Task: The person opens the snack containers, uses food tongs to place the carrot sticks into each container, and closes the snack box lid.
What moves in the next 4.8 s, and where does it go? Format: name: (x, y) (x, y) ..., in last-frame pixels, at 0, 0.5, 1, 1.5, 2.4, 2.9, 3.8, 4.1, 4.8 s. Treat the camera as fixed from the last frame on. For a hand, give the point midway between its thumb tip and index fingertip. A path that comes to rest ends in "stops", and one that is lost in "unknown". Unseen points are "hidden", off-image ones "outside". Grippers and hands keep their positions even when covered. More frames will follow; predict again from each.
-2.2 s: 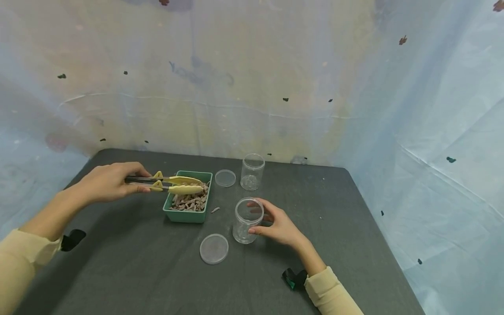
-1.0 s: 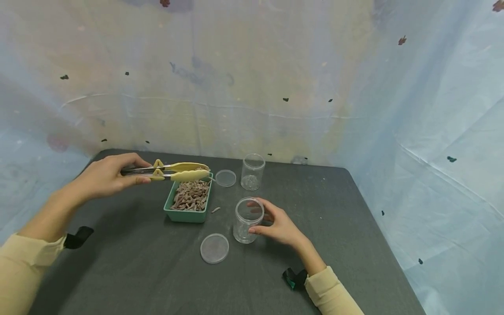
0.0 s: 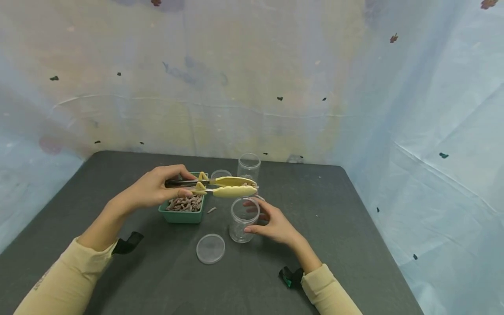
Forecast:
yellow-tipped metal food tongs: (211, 186) (211, 196) (210, 197) (214, 197) (191, 189) (161, 186) (165, 190) stops
bunch of brownish snack sticks: (250, 186) (246, 197) (242, 198) (244, 206) (238, 234) stops
left hand: (189, 191) (191, 199) (190, 198) (195, 197) (170, 192) (141, 189) (149, 188) stops

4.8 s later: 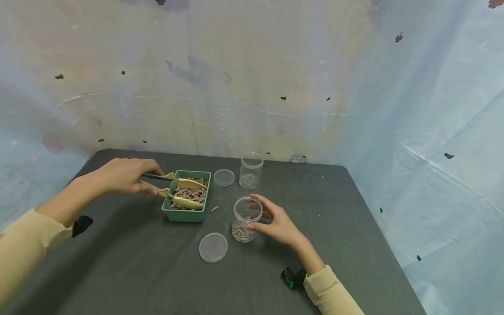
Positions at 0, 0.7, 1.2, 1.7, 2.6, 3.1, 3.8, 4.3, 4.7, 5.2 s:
yellow-tipped metal food tongs: (172, 189) (169, 189) (167, 188) (158, 186) (156, 179) (158, 176) (191, 180) (209, 198) (211, 199) (211, 201)
bunch of brownish snack sticks: hidden (191, 191) (194, 191) (191, 187) (191, 179) (195, 175) (236, 182) (248, 205) (250, 207) (242, 231)
left hand: (157, 186) (151, 189) (148, 190) (140, 190) (136, 183) (138, 181) (170, 186) (188, 201) (192, 202) (193, 202)

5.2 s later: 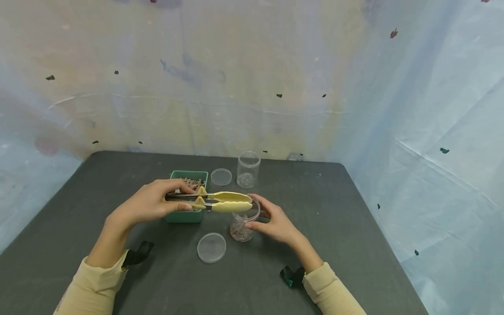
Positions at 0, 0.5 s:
yellow-tipped metal food tongs: (208, 201) (199, 189)
left hand: (190, 203) (179, 194)

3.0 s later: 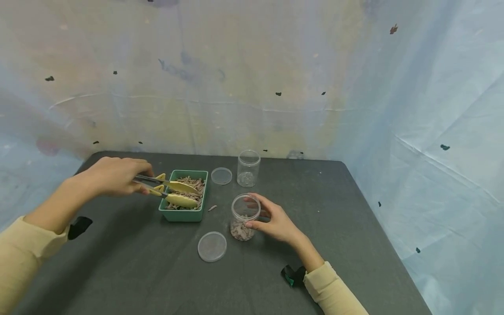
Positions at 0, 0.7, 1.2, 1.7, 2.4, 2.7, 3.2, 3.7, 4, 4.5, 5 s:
yellow-tipped metal food tongs: (165, 188) (162, 188) (158, 185) (155, 180) (155, 177) (158, 173) (173, 171) (196, 180) (204, 189) (215, 194) (216, 194)
bunch of brownish snack sticks: hidden (188, 192) (189, 189) (190, 183) (193, 180) (199, 177) (217, 171) (240, 185) (247, 197) (249, 205) (241, 229)
left hand: (147, 187) (143, 189) (140, 186) (136, 182) (136, 179) (138, 176) (152, 174) (174, 184) (182, 191) (194, 193) (196, 194)

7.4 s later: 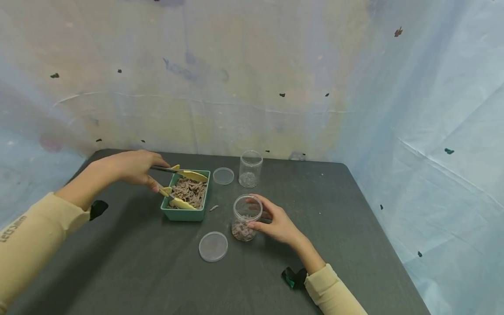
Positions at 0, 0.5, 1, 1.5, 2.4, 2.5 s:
yellow-tipped metal food tongs: (175, 183) (174, 188) (171, 188) (168, 187) (159, 179) (161, 177)
bunch of brownish snack sticks: hidden hidden hidden (191, 194) (192, 183) (195, 180)
left hand: (162, 180) (160, 186) (156, 188) (152, 187) (141, 180) (141, 179)

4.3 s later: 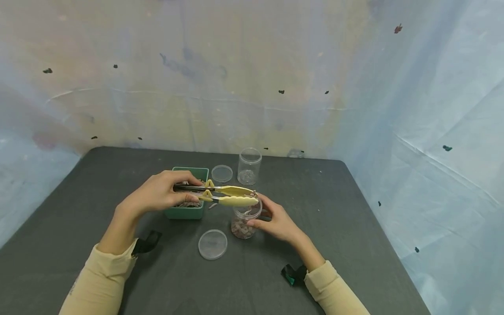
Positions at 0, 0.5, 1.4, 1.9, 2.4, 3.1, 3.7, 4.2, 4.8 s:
yellow-tipped metal food tongs: (215, 193) (215, 195) (179, 180) (160, 183) (161, 184) (166, 187) (166, 187) (165, 185) (163, 183)
bunch of brownish snack sticks: (250, 197) (243, 226) hidden hidden hidden hidden hidden hidden hidden
left hand: (196, 195) (197, 196) (160, 181) (142, 182) (145, 183) (150, 188) (151, 185) (148, 184) (146, 182)

